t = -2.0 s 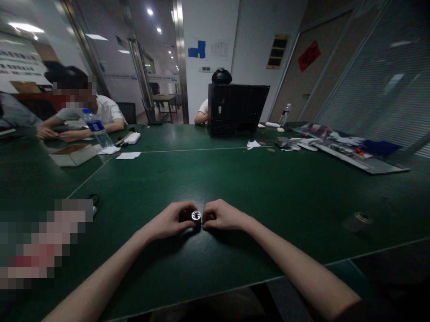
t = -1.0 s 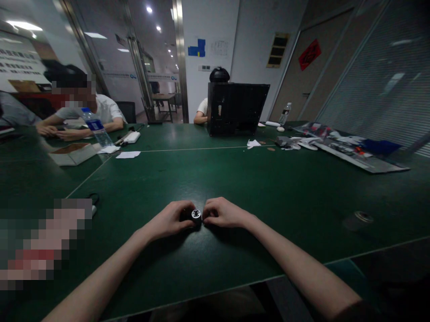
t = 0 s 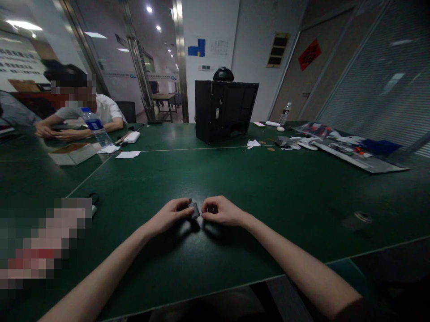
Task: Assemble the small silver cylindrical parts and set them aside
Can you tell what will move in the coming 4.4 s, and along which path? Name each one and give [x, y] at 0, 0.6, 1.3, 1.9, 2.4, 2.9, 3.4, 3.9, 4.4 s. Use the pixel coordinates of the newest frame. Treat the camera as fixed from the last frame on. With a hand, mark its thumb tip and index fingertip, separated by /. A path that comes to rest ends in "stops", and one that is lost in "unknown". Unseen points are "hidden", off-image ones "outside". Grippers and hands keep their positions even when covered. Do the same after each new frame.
small silver cylindrical motor: [195, 210] [193, 204] [194, 203] [193, 203] [191, 200] [191, 200] [194, 204] [194, 208] [195, 211]
left hand: [195, 209]/[194, 212] [194, 201]/[196, 207] [195, 201]/[197, 208] [194, 201]/[196, 206] [192, 199]/[194, 202] [193, 203]/[193, 201] [193, 209]/[195, 201] [195, 213]/[199, 206] [197, 218]/[200, 209]
right hand: [205, 216]/[204, 217] [200, 213]/[202, 214] [201, 212]/[203, 213] [202, 212]/[203, 214] [203, 208]/[203, 209] [203, 204]/[203, 205] [202, 206]/[202, 207] [201, 213]/[199, 214] [201, 214]/[201, 211]

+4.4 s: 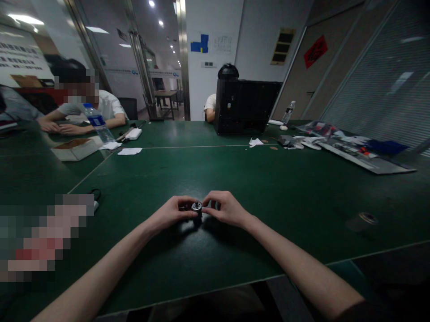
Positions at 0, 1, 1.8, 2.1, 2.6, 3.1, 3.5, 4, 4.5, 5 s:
right hand: [204, 212]/[203, 209] [202, 204]/[204, 204] [201, 200]/[208, 205] [203, 202]/[207, 207] [199, 216]/[206, 211] [203, 220]/[202, 209] [201, 221]/[201, 210] [202, 221]/[200, 212] [201, 218]/[199, 209] [204, 208]/[202, 206]

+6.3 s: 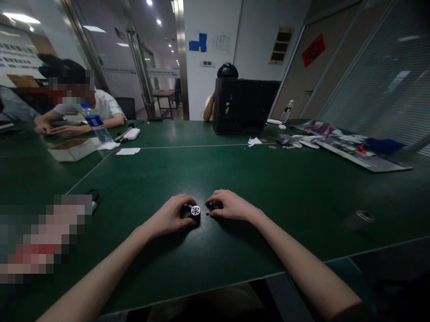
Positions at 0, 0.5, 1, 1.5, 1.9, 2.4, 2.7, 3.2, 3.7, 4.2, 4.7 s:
small silver cylindrical motor: [196, 213] [197, 213] [195, 214] [208, 197] [271, 192] [308, 195] [327, 197] stops
right hand: [210, 215]/[206, 204] [203, 223]/[199, 205] [198, 220]/[196, 210] [209, 202]/[208, 196] [270, 197]/[268, 191] unknown

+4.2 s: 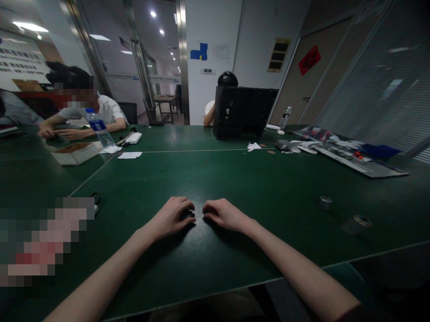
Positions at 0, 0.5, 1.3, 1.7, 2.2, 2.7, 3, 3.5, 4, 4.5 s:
right hand: [207, 217]/[202, 215] [207, 218]/[203, 217] [209, 217]/[201, 214] [208, 216]/[201, 216] [207, 217]/[202, 216] [203, 213]/[204, 211] [203, 216]/[204, 212] [204, 219]/[204, 216] [206, 218]/[202, 216] [256, 209]/[249, 205]

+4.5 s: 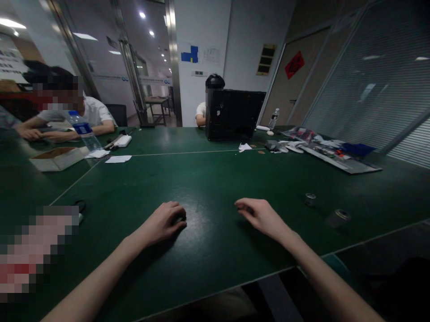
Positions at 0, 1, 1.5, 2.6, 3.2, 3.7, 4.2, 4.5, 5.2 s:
larger silver cylindrical motor: [338, 218] [338, 218] [338, 218] [334, 217] [227, 213] [196, 220] [195, 224] [193, 223] [191, 221]
right hand: [244, 210]/[237, 206] [314, 191]/[311, 190] [313, 192]/[311, 191] [331, 212]/[333, 214] [232, 222]/[223, 214] [199, 232]/[186, 206] [197, 241]/[187, 217] [200, 234]/[190, 222] [193, 237]/[192, 219]

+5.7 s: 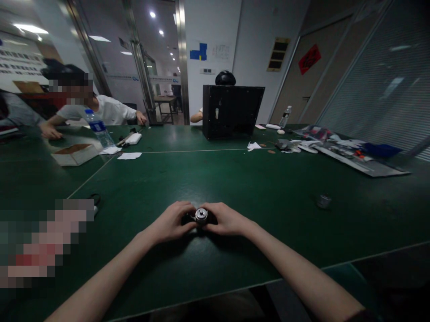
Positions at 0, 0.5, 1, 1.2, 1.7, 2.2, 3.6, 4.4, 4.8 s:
left hand: [197, 223]/[197, 219] [201, 225]/[200, 220] [199, 217]/[197, 221] [198, 215]/[198, 219] [198, 218]/[200, 220] [199, 220]/[201, 220] [196, 216]/[194, 218] [197, 215]/[196, 218] [198, 220]/[196, 218]

